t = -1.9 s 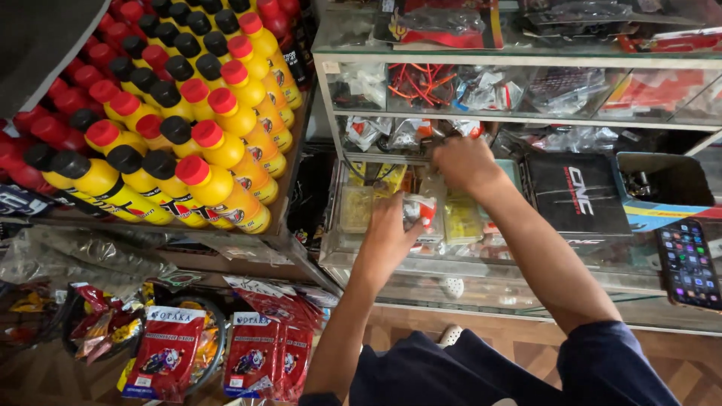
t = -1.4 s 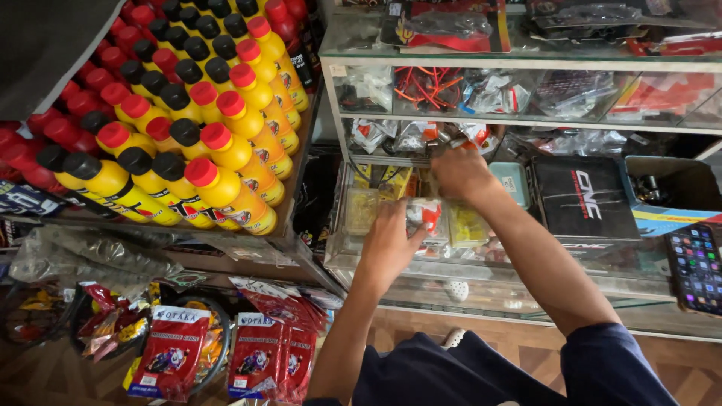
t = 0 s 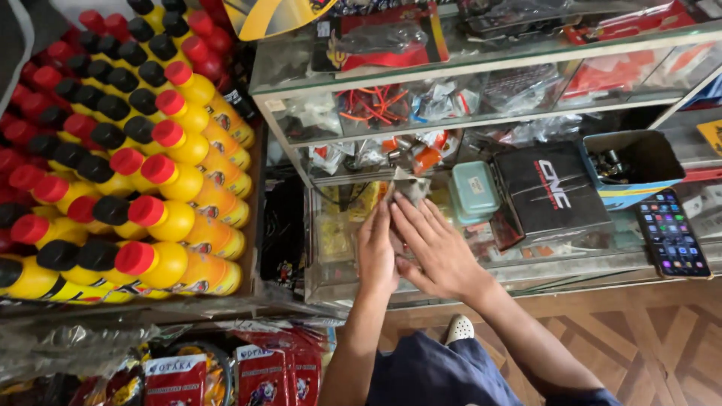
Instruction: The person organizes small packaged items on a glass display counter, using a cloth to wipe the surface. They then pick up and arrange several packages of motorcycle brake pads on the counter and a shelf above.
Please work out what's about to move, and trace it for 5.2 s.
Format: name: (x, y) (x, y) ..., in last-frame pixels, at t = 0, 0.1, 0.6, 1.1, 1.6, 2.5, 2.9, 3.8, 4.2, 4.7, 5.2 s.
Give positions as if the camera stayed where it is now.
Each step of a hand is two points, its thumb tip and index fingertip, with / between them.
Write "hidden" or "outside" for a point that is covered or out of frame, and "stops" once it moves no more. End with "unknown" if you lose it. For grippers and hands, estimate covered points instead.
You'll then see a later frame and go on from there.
dark grey wiping cloth: (408, 194) (424, 182) (423, 195) (408, 213) (419, 214) (457, 241) (423, 232) (434, 229) (412, 255) (408, 230) (455, 249)
small whitish plastic packet: (406, 183) (400, 204) (406, 199) (413, 193) (416, 208) (438, 228) (432, 235) (419, 249) (415, 230) (402, 228) (393, 152)
left hand: (383, 209)/(398, 196) (395, 216)/(407, 208) (399, 215)/(417, 212) (384, 210)/(403, 201) (396, 233)/(412, 222) (433, 234)/(416, 207) (410, 230)/(421, 214) (396, 251)/(413, 221) (386, 243)/(408, 214) (390, 232)/(405, 208) (398, 161)/(395, 146)
right hand: (398, 261)/(390, 207) (403, 252)/(407, 191) (411, 275)/(406, 207) (407, 302)/(393, 232) (411, 292)/(408, 226) (432, 241)/(463, 214) (419, 294)/(437, 226) (427, 295)/(432, 219) (415, 311)/(401, 255) (413, 269)/(403, 233) (467, 249)/(445, 236)

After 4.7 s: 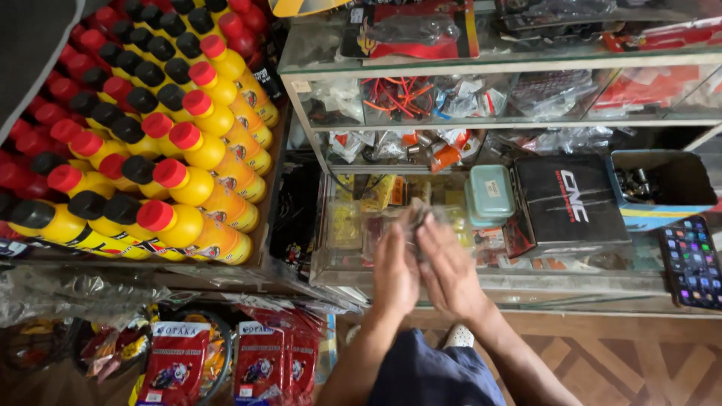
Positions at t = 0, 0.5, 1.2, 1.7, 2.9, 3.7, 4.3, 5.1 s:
dark grey wiping cloth: (421, 226) (467, 250) (466, 274) (463, 271) (415, 233) (411, 256) (405, 253) (455, 264)
small whitish plastic packet: (413, 220) (412, 146) stops
red and white plastic packet: hidden (406, 223) (406, 223) (404, 225) (399, 230) (398, 215) (408, 211) (455, 227)
left hand: (402, 225)/(421, 204) (420, 156)/(418, 141) (405, 163)/(396, 134) (418, 246)/(391, 211) (395, 230)/(416, 240) (381, 225)/(401, 192) (386, 217)/(405, 189) (463, 258)/(413, 210)
right hand: (422, 265)/(416, 228) (480, 251)/(459, 236) (482, 272)/(457, 260) (492, 262)/(465, 248) (413, 253)/(415, 210) (400, 295)/(403, 228) (403, 280)/(396, 233) (481, 252)/(469, 227)

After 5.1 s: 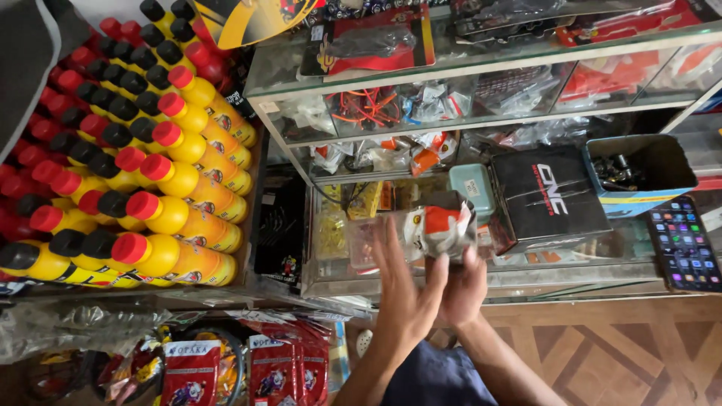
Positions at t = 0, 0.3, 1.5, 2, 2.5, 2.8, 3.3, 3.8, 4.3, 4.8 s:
dark grey wiping cloth: (442, 265) (421, 231) (432, 266) (430, 281) (438, 290) (438, 291) (458, 282) (469, 275) (425, 265) (453, 273)
red and white plastic packet: (440, 229) (410, 216) (363, 158) (367, 140) (368, 138) (363, 140) (382, 151) stops
left hand: (444, 260)/(395, 215) (384, 235)/(416, 209) (385, 162)/(373, 144) (384, 133)/(372, 121) (389, 126)/(382, 120) (385, 134)/(375, 122) (391, 180)/(383, 174) (455, 276)/(460, 267) (408, 261)/(422, 246) (438, 280)/(447, 263)
right hand: (467, 252)/(455, 228) (402, 308)/(405, 242) (460, 255)/(436, 265) (457, 279)/(447, 271) (462, 289)/(451, 280) (462, 291)/(450, 287) (473, 279)/(460, 266) (490, 286)/(472, 264) (660, 300)/(651, 272) (711, 236)/(703, 221)

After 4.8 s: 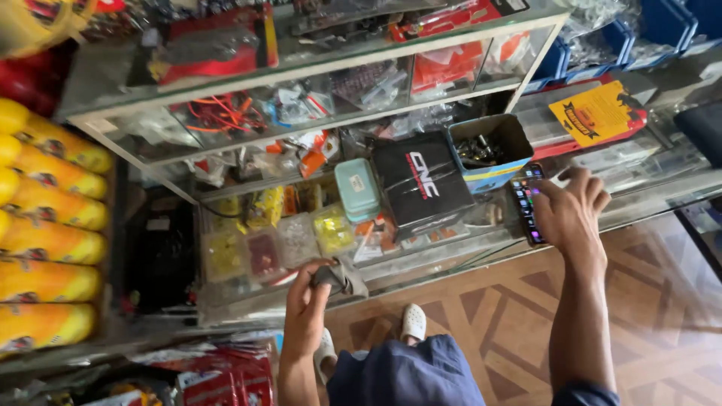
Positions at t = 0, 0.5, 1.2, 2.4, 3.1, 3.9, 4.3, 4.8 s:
dark grey wiping cloth: (341, 277) (351, 279) (366, 289) (388, 242) (367, 225) (342, 292) (337, 325) (330, 312)
left hand: (327, 287)/(334, 269) (343, 288)/(343, 270) (355, 295)/(367, 283) (353, 244)/(342, 225) (334, 245)/(324, 227) (303, 300)/(294, 308) (320, 305)/(300, 296) (319, 314)/(281, 302)
right hand: (538, 196)/(534, 184) (573, 229)/(561, 211) (375, 314)/(366, 267) (412, 236)/(393, 231) (409, 243)/(376, 212) (351, 244)/(357, 266) (349, 325)/(355, 310) (351, 320)/(360, 319)

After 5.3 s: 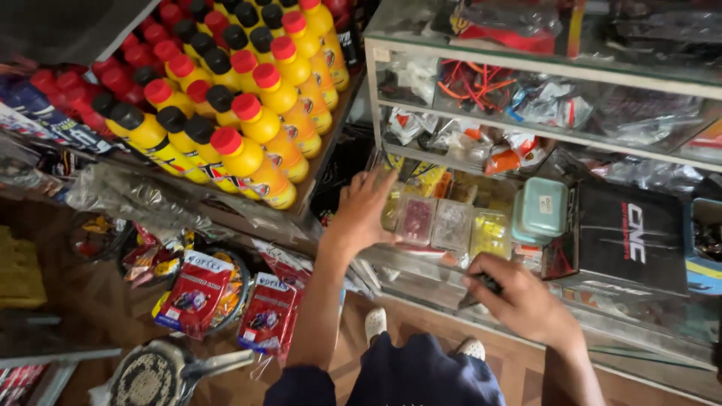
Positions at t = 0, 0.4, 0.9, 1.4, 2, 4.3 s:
dark grey wiping cloth: (478, 288) (478, 306) (501, 295) (506, 276) (521, 276) (521, 276)
left hand: (392, 244)/(395, 168) (382, 232)/(410, 177) (392, 243)/(410, 188) (394, 245)/(415, 185) (415, 245)/(399, 179) (421, 246)/(387, 190)
right hand: (470, 286)/(472, 287) (469, 300)/(472, 302) (487, 297)/(486, 289) (492, 284)/(501, 271) (484, 267)/(509, 241) (497, 263)/(506, 235)

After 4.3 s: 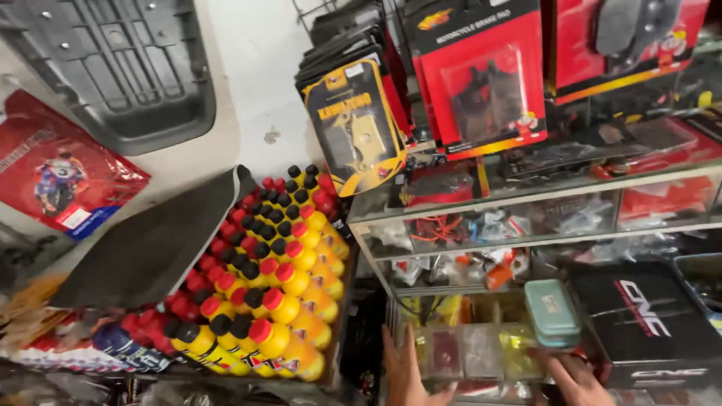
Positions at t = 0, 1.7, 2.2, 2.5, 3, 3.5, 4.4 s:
clear box of yellow parts: (420, 351) (401, 359) stops
yellow-black Kawazono brake pad pack: (355, 126) (355, 126) (355, 126) (355, 126) (374, 127) (375, 127) (370, 132)
right hand: (538, 392)/(534, 357) (454, 400)/(446, 402) (459, 399)/(448, 358) (409, 306)/(415, 273) (396, 170)/(424, 145) (384, 176)/(409, 153) (375, 177)/(397, 139)

